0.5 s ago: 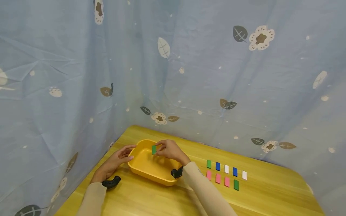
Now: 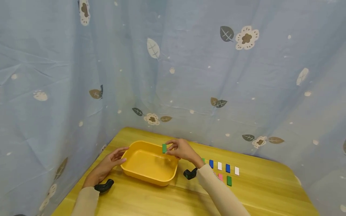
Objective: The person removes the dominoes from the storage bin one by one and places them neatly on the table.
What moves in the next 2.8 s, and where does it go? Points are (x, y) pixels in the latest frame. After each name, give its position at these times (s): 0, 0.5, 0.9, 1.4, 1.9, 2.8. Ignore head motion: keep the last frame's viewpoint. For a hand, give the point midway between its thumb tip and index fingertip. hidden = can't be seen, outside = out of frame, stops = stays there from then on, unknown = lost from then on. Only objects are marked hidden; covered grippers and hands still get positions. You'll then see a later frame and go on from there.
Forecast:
green domino: (164, 148) (182, 152) (197, 156) (215, 164) (234, 172) (240, 180)
right hand: (163, 149) (181, 153) (196, 157) (214, 165) (235, 174) (240, 181)

